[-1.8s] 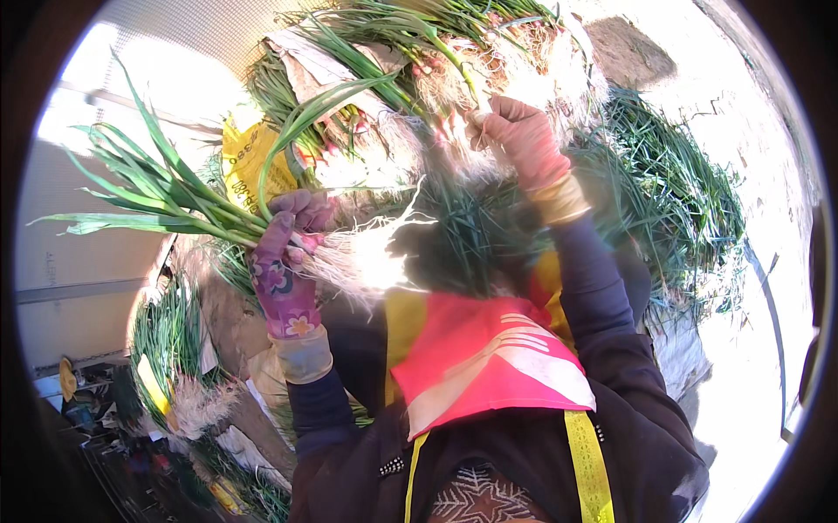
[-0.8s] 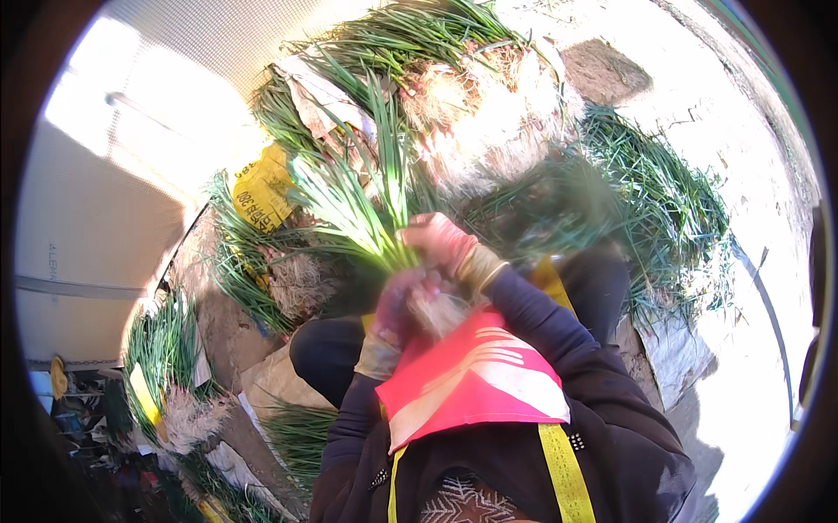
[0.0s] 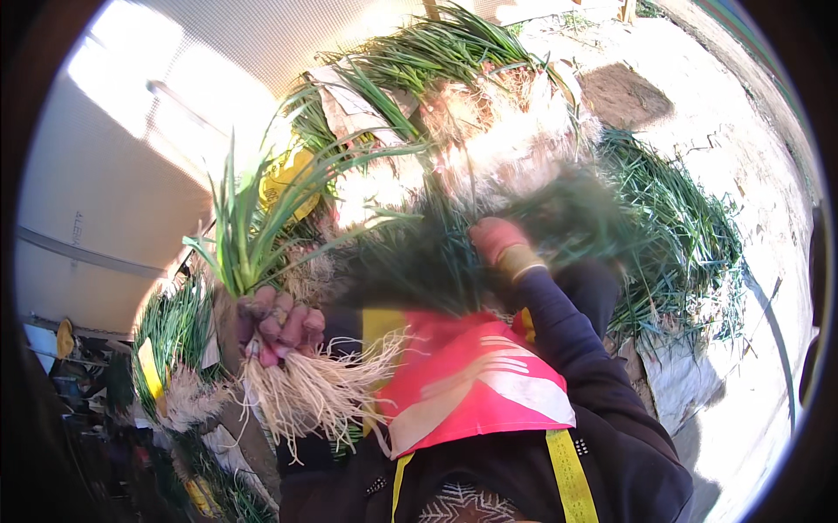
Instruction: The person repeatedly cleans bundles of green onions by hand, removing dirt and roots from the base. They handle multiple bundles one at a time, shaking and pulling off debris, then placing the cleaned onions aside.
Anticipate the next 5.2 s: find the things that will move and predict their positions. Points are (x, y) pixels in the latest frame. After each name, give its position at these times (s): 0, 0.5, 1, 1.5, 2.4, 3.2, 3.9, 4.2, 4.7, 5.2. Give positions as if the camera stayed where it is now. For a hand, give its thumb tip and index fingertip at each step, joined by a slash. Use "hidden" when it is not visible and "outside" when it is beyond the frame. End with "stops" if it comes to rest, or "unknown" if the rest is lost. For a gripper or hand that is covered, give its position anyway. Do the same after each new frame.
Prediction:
bunch of green onions: (251, 272) (313, 227) (345, 220) (343, 218) (370, 213) (371, 213) (371, 212) (369, 215) (372, 219) (345, 219)
green onion stalk: hidden hidden hidden hidden (410, 170) (406, 169) (406, 186) (393, 176) (398, 185) (363, 186)
left hand: (244, 309)/(252, 316) (336, 228)/(348, 230) (381, 230)/(393, 229) (379, 231)/(394, 228) (418, 227)/(425, 225) (422, 237)/(428, 233) (411, 234)/(429, 237) (412, 241)/(423, 236) (411, 242)/(428, 236) (404, 226)/(406, 227)
right hand: (468, 232)/(477, 236) (455, 224)/(457, 218) (438, 110)/(448, 111) (452, 77)/(445, 84) (437, 192)/(438, 197) (411, 220)/(416, 215) (457, 217)/(476, 225) (397, 205)/(400, 215) (431, 216)/(436, 216) (472, 149)/(477, 147)

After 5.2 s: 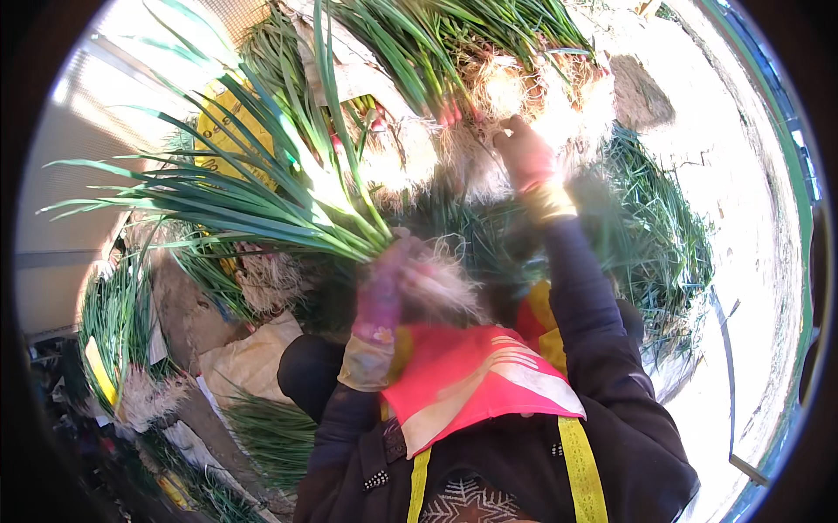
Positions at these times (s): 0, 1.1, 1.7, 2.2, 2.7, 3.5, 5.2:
bunch of green onions: (327, 225) (360, 221) (360, 224) (328, 215) (340, 216) (352, 214) (355, 215)
green onion stalk: hidden (413, 183) (397, 197) hidden hidden hidden hidden
left hand: (416, 245)/(413, 239) (425, 250)/(436, 243) (409, 254)/(424, 240) (395, 268)/(396, 246) (411, 251)/(411, 245) (411, 237)/(417, 235) (408, 247)/(426, 240)
right hand: (499, 137)/(502, 133) (425, 232)/(435, 227) (480, 228)/(482, 234) (466, 115)/(464, 124) (459, 103)/(458, 107) (516, 175)/(516, 179) (419, 186)/(410, 189)

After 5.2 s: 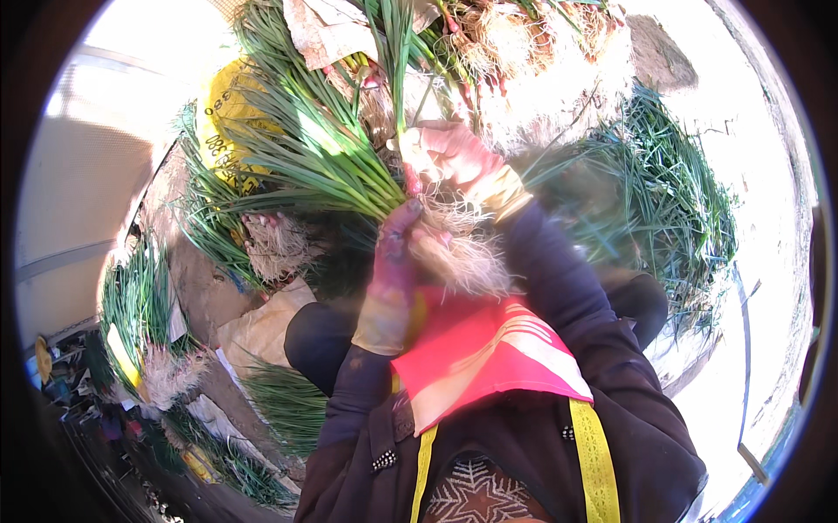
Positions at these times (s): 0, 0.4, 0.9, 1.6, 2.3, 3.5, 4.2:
bunch of green onions: (354, 177) (362, 182) (363, 184) (374, 180) (372, 182) (319, 184) (340, 179)
green onion stalk: (399, 105) (420, 124) (425, 122) (441, 120) (433, 121) hidden hidden
left hand: (411, 206)/(430, 199) (430, 210)/(428, 199) (434, 208)/(437, 198) (444, 204)/(444, 199) (439, 200)/(446, 193) (369, 195)/(377, 192) (399, 200)/(402, 196)
right hand: (419, 142)/(410, 146) (450, 171)/(459, 178) (443, 136)/(452, 143) (431, 115)/(453, 117) (496, 145)/(504, 164) (482, 196)/(486, 181) (461, 146)/(471, 144)

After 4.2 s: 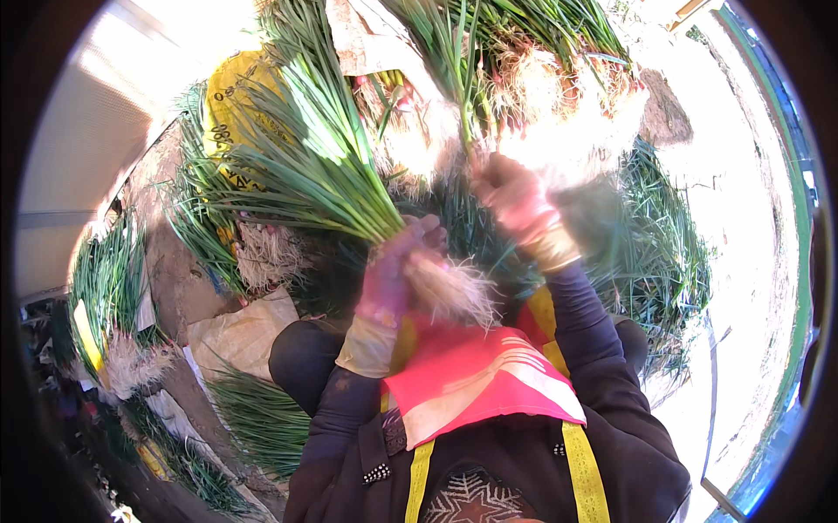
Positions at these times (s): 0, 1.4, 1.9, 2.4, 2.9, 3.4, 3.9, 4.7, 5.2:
bunch of green onions: (354, 196) (357, 201) (339, 186) (361, 196) (366, 197) (374, 185) (351, 173) (367, 190) (370, 193)
green onion stalk: (463, 105) (394, 115) hidden hidden hidden hidden hidden hidden hidden
green onion stalk: hidden hidden hidden (495, 72) (476, 93) (475, 107) (427, 124) (421, 145) (424, 151)
left hand: (411, 228)/(414, 223) (421, 267)/(428, 253) (406, 251)/(412, 229) (407, 252)/(424, 250) (423, 246)/(431, 226) (443, 225)/(451, 215) (417, 234)/(416, 225) (428, 244)/(436, 234) (418, 237)/(429, 236)
right hand: (477, 183)/(487, 182) (419, 202)/(434, 204) (512, 74)/(530, 56) (523, 125)/(519, 101) (492, 141)/(501, 139) (488, 153)/(489, 158) (537, 162)/(537, 152) (433, 197)/(434, 202) (439, 212)/(446, 207)

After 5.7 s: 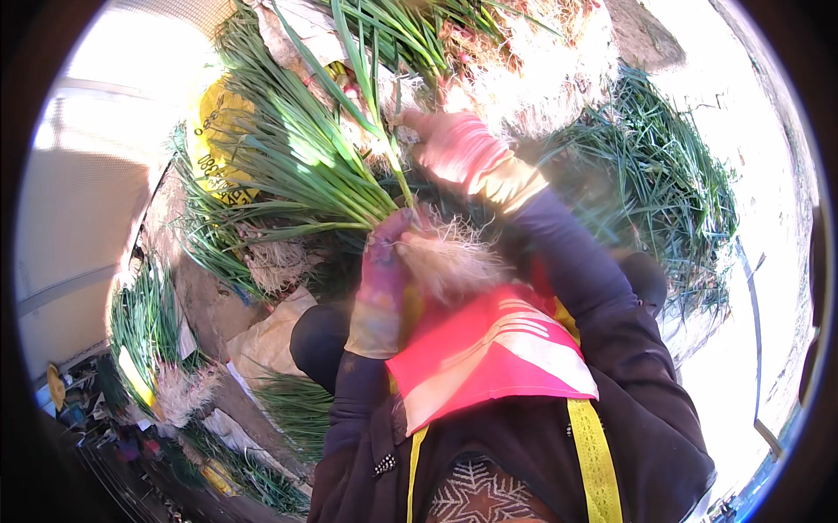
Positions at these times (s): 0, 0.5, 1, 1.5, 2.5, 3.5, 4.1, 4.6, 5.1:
bunch of green onions: (347, 186) (346, 180) (340, 186) (359, 181) (353, 176) (351, 175) (361, 172) (355, 157) (341, 164)
green onion stalk: (385, 137) (367, 124) hidden hidden hidden hidden hidden hidden hidden
green onion stalk: hidden hidden hidden (425, 75) (422, 124) (410, 124) (409, 99) (391, 94) hidden
left hand: (405, 215)/(416, 210) (398, 211)/(418, 201) (387, 214)/(400, 200) (413, 204)/(425, 190) (403, 211)/(421, 197) (410, 201)/(425, 198) (425, 203)/(438, 196) (408, 187)/(429, 194) (393, 195)/(402, 182)
right hand: (420, 147)/(412, 132) (424, 184)/(428, 185) (475, 80)/(475, 77) (459, 144)/(458, 142) (412, 153)/(419, 174) (430, 168)/(428, 164) (418, 136)/(419, 131) (418, 162)/(425, 150) (520, 169)/(519, 163)

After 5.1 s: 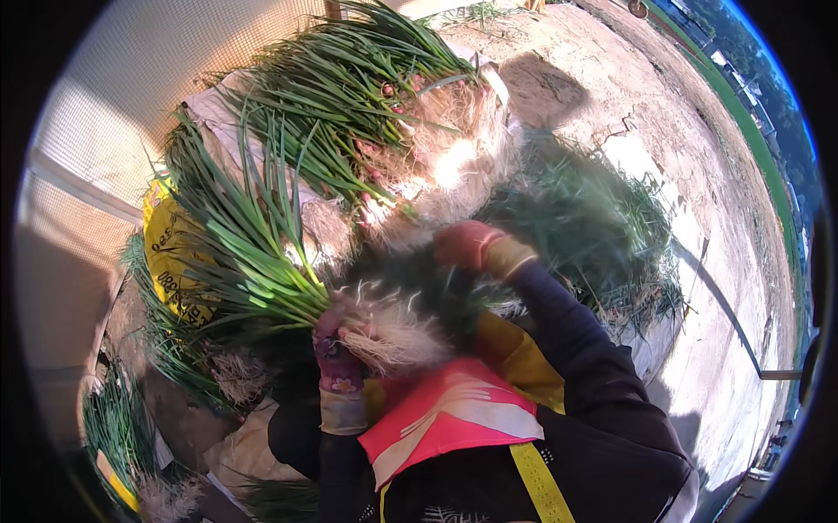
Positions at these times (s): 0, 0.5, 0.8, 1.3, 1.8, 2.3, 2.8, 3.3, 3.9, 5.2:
bunch of green onions: (285, 285) (299, 293) (305, 291) (302, 300) (302, 294) (305, 303) (283, 316) (282, 296) (286, 294) (298, 314)
green onion stalk: hidden (351, 189) (333, 236) (345, 252) (330, 248) hidden hidden hidden hidden hidden
green onion stalk: hidden hidden hidden hidden hidden hidden hidden (350, 163) (352, 176) (346, 263)
left hand: (333, 307)/(339, 294) (350, 307)/(354, 293) (352, 322)/(366, 305) (345, 316)/(366, 305) (351, 320)/(360, 304) (342, 333)/(355, 307) (345, 366)/(347, 339) (331, 320)/(340, 304) (329, 314)/(340, 297) (355, 327)/(362, 318)
right hand: (441, 260)/(441, 254) (371, 220)/(372, 228) (356, 280)/(366, 277) (396, 252)/(394, 264) (342, 280)/(349, 282) (335, 290)/(343, 291) (392, 263)/(401, 254) (385, 177)/(385, 174) (382, 232)/(382, 227) (437, 287)/(443, 284)

